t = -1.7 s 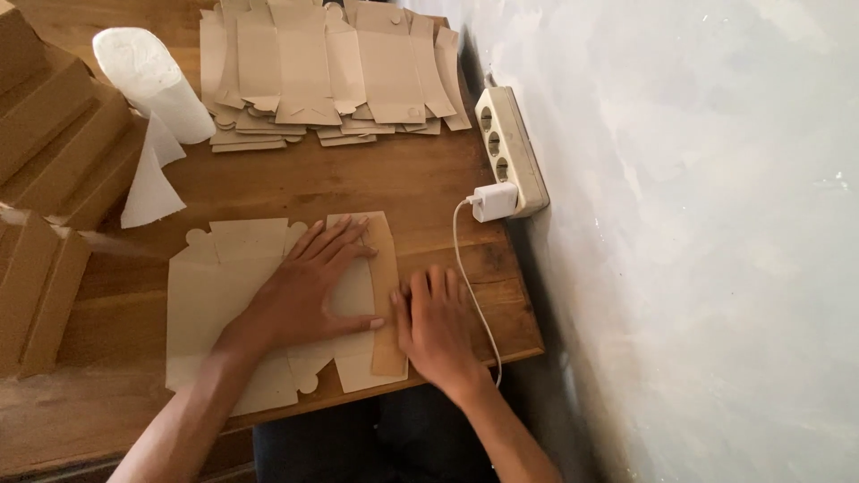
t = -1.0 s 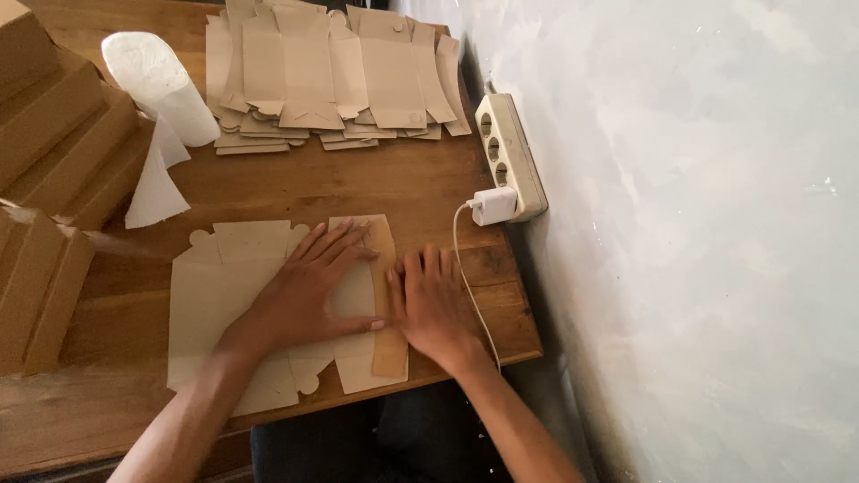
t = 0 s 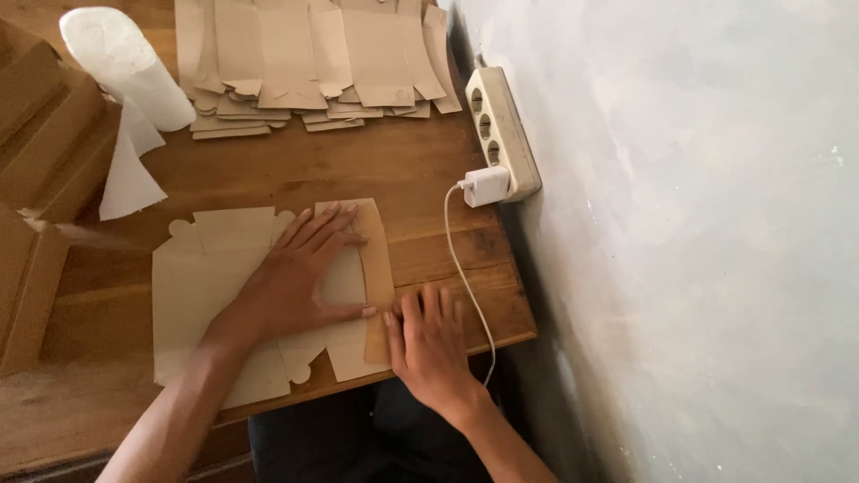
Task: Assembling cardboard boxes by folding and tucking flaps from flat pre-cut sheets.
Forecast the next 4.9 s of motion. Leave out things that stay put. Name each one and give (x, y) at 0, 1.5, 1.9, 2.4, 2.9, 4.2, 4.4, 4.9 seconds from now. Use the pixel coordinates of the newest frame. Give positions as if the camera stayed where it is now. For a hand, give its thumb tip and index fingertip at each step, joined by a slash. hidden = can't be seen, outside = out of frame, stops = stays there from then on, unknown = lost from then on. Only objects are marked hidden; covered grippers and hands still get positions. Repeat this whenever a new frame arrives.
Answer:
right hand: (390, 316)/(403, 322) (391, 297)/(405, 305) (374, 229)/(391, 237) (386, 282)/(400, 293) (387, 287)/(400, 298) (388, 295)/(401, 303) (381, 259)/(395, 267) (377, 241)/(392, 252)

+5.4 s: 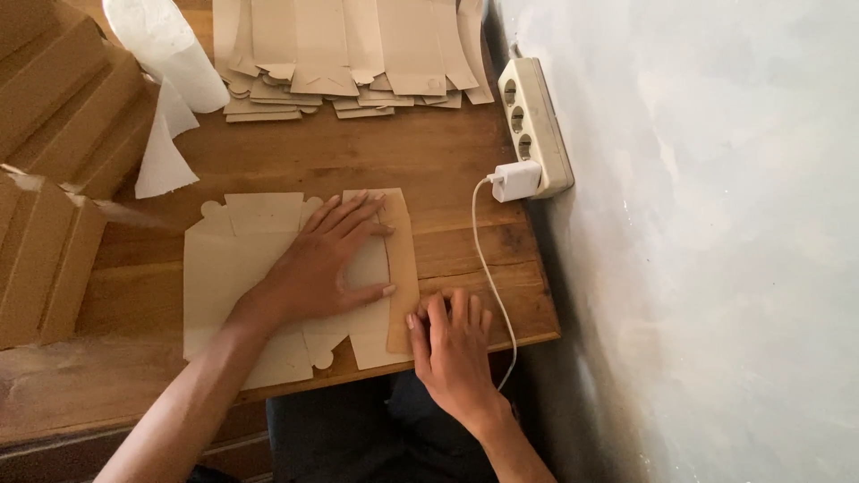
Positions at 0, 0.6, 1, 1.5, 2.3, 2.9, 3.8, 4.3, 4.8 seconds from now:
flat die-cut cardboard box sheet: (306, 284) (305, 284) (305, 286) (306, 285) (293, 294) (307, 248) (302, 283) stops
left hand: (394, 290)/(393, 232) (389, 297)/(385, 217) (389, 294)/(386, 216) (383, 300)/(379, 201) (282, 234)/(297, 173) outside/(94, 247) (385, 294)/(380, 222) (392, 287)/(362, 192) (387, 304)/(381, 225)
right hand: (412, 318)/(425, 324) (406, 221)/(419, 220) (414, 266)/(416, 252) (414, 305)/(411, 273) (430, 274)/(414, 257) (450, 266)/(458, 275) (427, 266)/(413, 262) (394, 295)/(383, 286) (395, 250)/(408, 243)

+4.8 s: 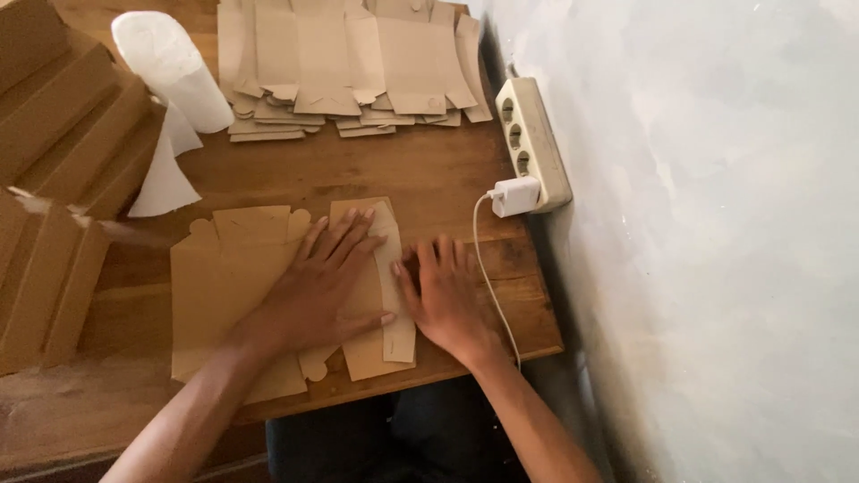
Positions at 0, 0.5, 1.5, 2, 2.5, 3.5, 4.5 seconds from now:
right hand: (397, 267)/(410, 260) (395, 235)/(410, 238) (391, 227)/(403, 228) (401, 296)/(410, 300) (398, 278)/(406, 278) (403, 323)/(414, 323) (394, 269)/(403, 272)

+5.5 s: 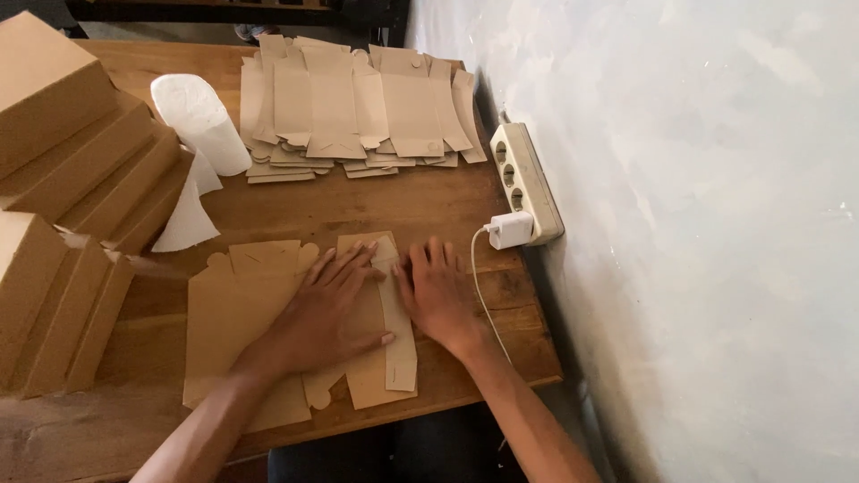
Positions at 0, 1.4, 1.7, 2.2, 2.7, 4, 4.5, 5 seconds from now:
right hand: (398, 267)/(410, 270) (395, 269)/(405, 267) (393, 270)/(404, 271) (398, 341)/(413, 346) (400, 284)/(411, 285) (399, 270)/(411, 273) (403, 300)/(412, 306) (402, 333)/(418, 333)

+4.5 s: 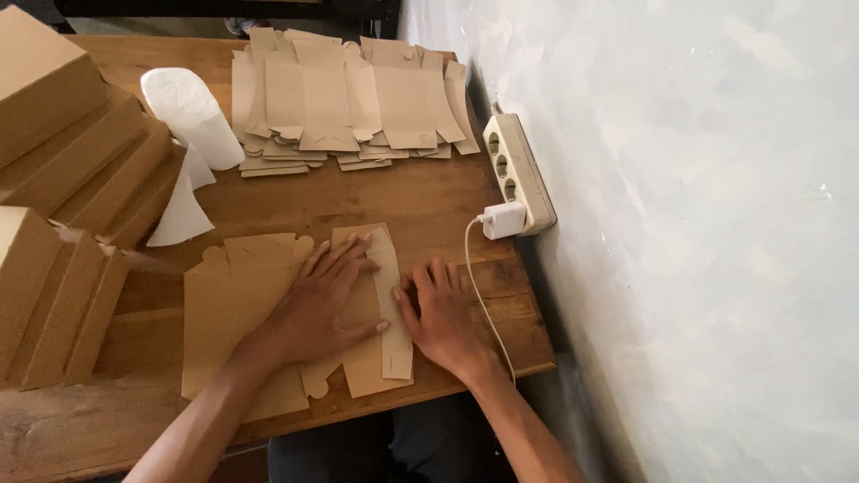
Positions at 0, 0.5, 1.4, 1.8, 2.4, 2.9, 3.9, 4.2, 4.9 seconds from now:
flat die-cut cardboard box sheet: (306, 318) (307, 318) (305, 315) (305, 318) (292, 302) (343, 277) (355, 276) stops
left hand: (382, 329)/(378, 270) (390, 324)/(381, 273) (364, 325)/(350, 230) (364, 329)/(351, 230) unknown
right hand: (399, 289)/(408, 295) (398, 321)/(414, 321) (422, 297)/(388, 290) (422, 299)/(413, 297) (417, 320)/(427, 287) (437, 363)/(432, 356) (413, 369)/(412, 361) (416, 347)/(425, 335) (415, 362)/(414, 335)

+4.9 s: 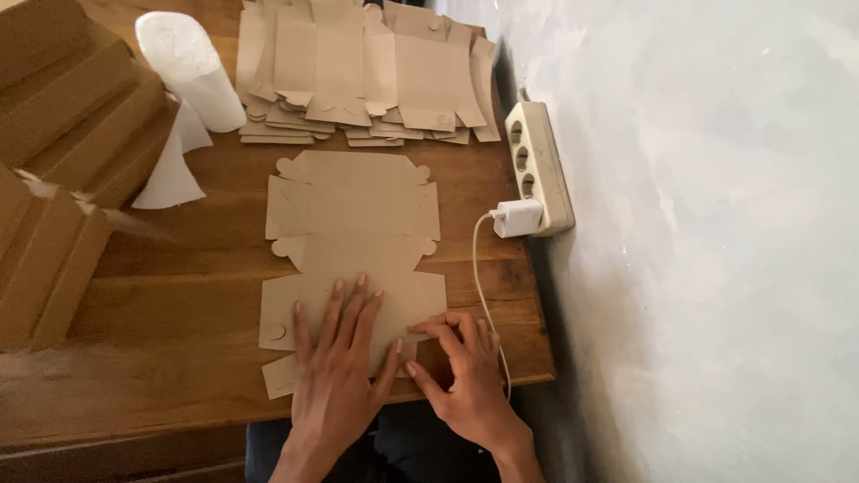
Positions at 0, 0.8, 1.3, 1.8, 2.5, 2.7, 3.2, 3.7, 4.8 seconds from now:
right hand: (408, 362)/(410, 332) (409, 330)/(415, 319) (414, 357)/(413, 324) (411, 352)/(413, 316) (406, 351)/(409, 323) (404, 364)/(405, 327) (411, 335)/(412, 312) (411, 369)/(403, 336) (407, 361)/(405, 312)

